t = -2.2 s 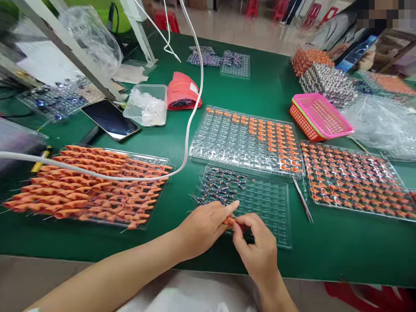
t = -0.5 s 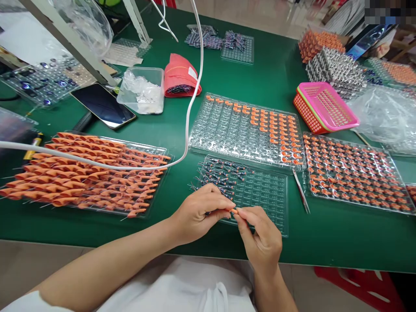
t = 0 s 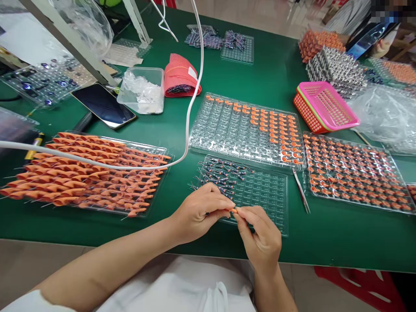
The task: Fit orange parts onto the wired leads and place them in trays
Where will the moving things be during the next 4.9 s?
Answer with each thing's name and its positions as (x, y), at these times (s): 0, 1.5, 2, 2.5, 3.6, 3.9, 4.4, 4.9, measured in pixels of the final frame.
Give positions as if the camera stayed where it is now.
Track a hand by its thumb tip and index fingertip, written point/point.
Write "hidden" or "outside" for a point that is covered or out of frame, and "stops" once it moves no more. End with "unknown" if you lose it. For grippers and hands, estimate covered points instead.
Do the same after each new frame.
orange plastic shell: hidden hidden hidden hidden hidden (260, 123) (226, 183) (222, 185)
left hand: (229, 212)/(239, 209) (84, 165)/(88, 162) (88, 181)/(88, 183) (89, 175)/(83, 175) (260, 121)/(254, 120) (261, 131)/(258, 133) (228, 185)/(229, 182) (228, 188)/(228, 182)

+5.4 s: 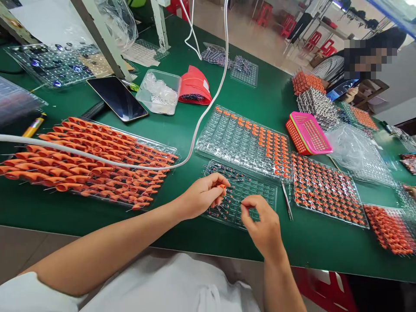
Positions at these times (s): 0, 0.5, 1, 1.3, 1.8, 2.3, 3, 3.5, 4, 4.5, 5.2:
orange plastic shell: (222, 186) (221, 202) (223, 201) (224, 202) (225, 204) (225, 203) (231, 199) stops
thin wired lead: (241, 204) (234, 209) (235, 210) (235, 211) (237, 215) (240, 218) (244, 212) (242, 208) stops
left hand: (226, 190)/(228, 188) (234, 209)/(225, 212) (236, 208)/(230, 211) (238, 207)/(230, 212) (238, 212)/(232, 216) (238, 210)/(230, 214) (235, 200)/(241, 198) (236, 203)/(242, 202) (235, 204)/(242, 202) (236, 204)/(242, 202) (239, 203)/(241, 202)
right hand: (246, 207)/(243, 207) (237, 216)/(239, 211) (236, 216)/(238, 212) (237, 215)/(238, 214) (241, 216)/(240, 219) (244, 217)/(243, 218) (248, 212)/(246, 214) (246, 212)/(244, 212) (247, 210)/(245, 212) stops

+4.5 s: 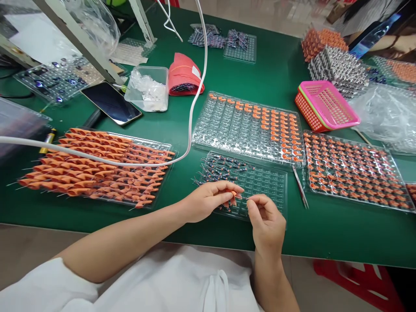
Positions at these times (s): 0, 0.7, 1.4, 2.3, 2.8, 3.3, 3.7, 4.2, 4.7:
orange plastic shell: (233, 193) (234, 192) (235, 191) (238, 194) (238, 195) (238, 196) (239, 197) stops
right hand: (250, 202)/(249, 202) (252, 201)/(250, 203) (250, 202)/(248, 205) (247, 202)/(244, 203) (248, 201)/(245, 204) (246, 201)/(243, 203) (243, 202)/(240, 199) (243, 205)/(244, 199) (244, 205)/(244, 200)

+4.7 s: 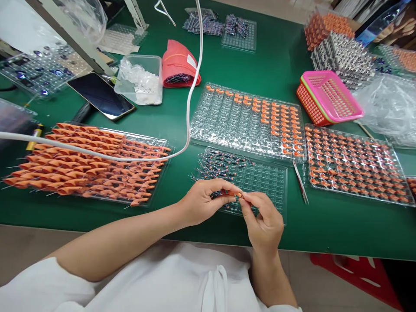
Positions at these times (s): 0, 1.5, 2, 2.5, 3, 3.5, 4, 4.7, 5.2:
orange plastic shell: (240, 195) (237, 195) (238, 194) (239, 193) (240, 193) (236, 195) (235, 203) (237, 200) (238, 200)
left hand: (234, 198)/(241, 195) (229, 194)/(232, 197) (231, 198)/(234, 201) (236, 203)/(240, 205) (230, 193)/(233, 192) (228, 197)/(227, 202) (222, 202)/(220, 207) (236, 206)/(238, 201) (234, 203)/(237, 198)

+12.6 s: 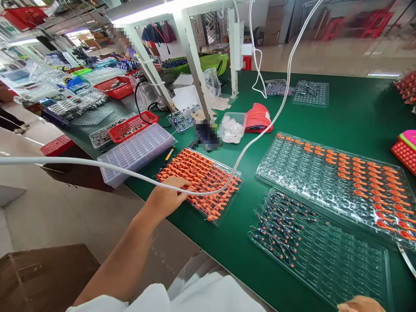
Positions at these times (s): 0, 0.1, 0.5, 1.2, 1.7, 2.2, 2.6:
orange plastic shell: hidden hidden hidden hidden hidden (368, 186) (315, 240)
left hand: (189, 188)/(191, 186) (190, 188)/(191, 187) (190, 186)/(189, 189) (345, 203)/(346, 204) (363, 199)/(351, 194) (370, 197)/(363, 198) (317, 242)/(317, 233)

